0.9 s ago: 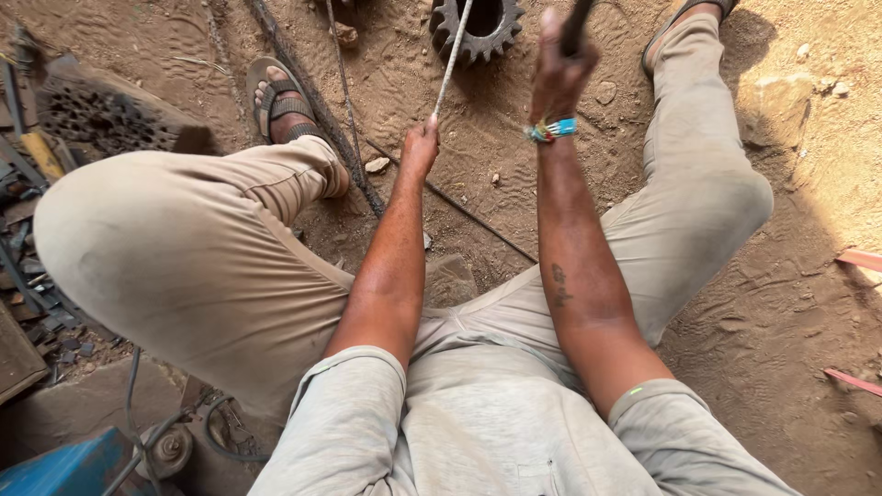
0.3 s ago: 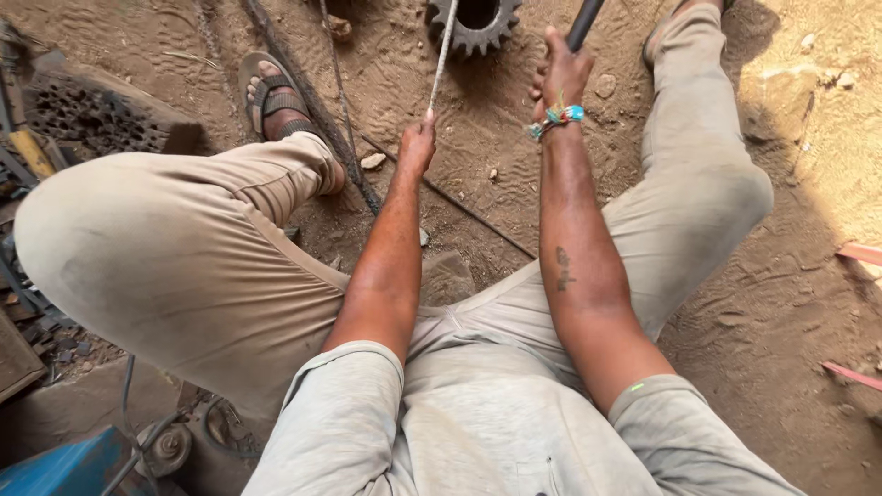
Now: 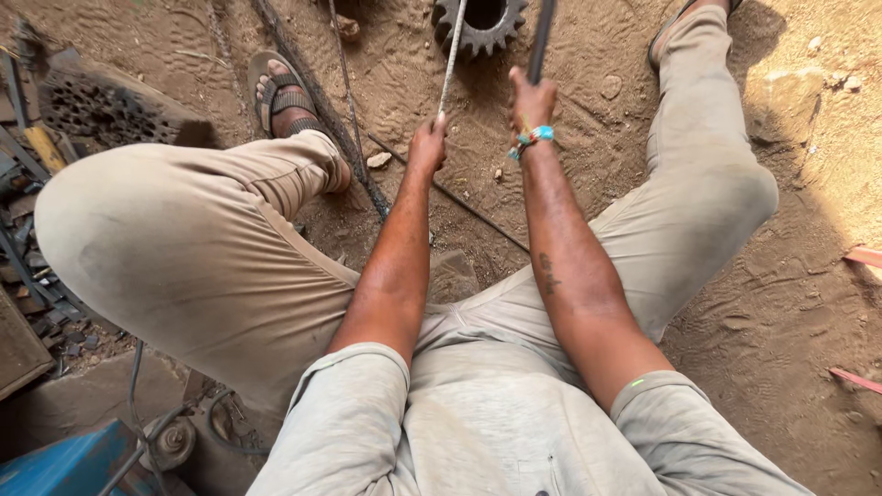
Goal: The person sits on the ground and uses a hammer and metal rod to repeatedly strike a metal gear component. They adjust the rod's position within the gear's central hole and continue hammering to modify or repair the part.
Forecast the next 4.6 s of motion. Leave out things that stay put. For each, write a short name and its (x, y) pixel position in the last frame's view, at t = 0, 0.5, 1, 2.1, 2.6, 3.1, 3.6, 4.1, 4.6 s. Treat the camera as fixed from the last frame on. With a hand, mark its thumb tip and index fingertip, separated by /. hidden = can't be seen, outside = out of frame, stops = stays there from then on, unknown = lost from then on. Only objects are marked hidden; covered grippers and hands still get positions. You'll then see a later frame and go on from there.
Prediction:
light ribbed metal rod: (452, 58) (452, 62) (470, 65) (456, 74) (468, 58) (460, 65) (461, 66) (457, 69) (452, 64)
dark-handled hammer: (542, 39) (578, 22) (556, 45) (585, 29) (548, 29) (509, 54) (521, 53) (531, 60) (526, 59)
left hand: (442, 112)/(445, 123) (441, 118)/(436, 112) (453, 119)/(454, 128) (436, 128)/(427, 135) (442, 121)/(432, 135) (440, 135)/(429, 135) (443, 119)/(432, 111) (439, 107)/(440, 108) (451, 104)/(446, 106)
right hand: (514, 71)/(516, 83) (540, 10)/(530, 31) (529, 62)/(533, 81) (567, 1)/(551, 27) (516, 51)/(524, 69) (488, 94)/(500, 111) (499, 72)/(507, 90) (518, 62)/(517, 88) (504, 85)/(510, 104)

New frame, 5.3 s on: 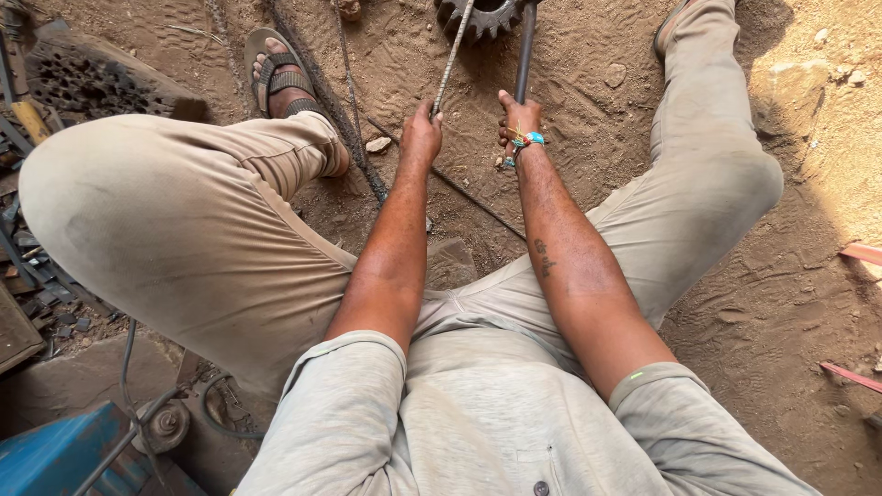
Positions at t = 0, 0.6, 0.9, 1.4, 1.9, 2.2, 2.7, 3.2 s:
light ribbed metal rod: (453, 54) (498, 39) (511, 37) (479, 62) (464, 66) (464, 67) (464, 64) (468, 55)
dark-handled hammer: (525, 51) (523, 56) (522, 62) (522, 63) (523, 61) (520, 64) (528, 42) (543, 32)
left hand: (442, 116)/(434, 98) (512, 42)/(505, 64) (525, 18)/(524, 45) (489, 95)/(472, 90) (464, 95)/(448, 85) (457, 96)/(452, 90) (456, 89)/(449, 101) (454, 88)/(450, 107)
right hand: (500, 91)/(507, 103) (499, 89)/(501, 102) (496, 93)/(501, 102) (498, 87)/(500, 102) (511, 69)/(503, 105) (510, 68)/(502, 101) (515, 30)/(515, 26) (534, 39)/(528, 74)

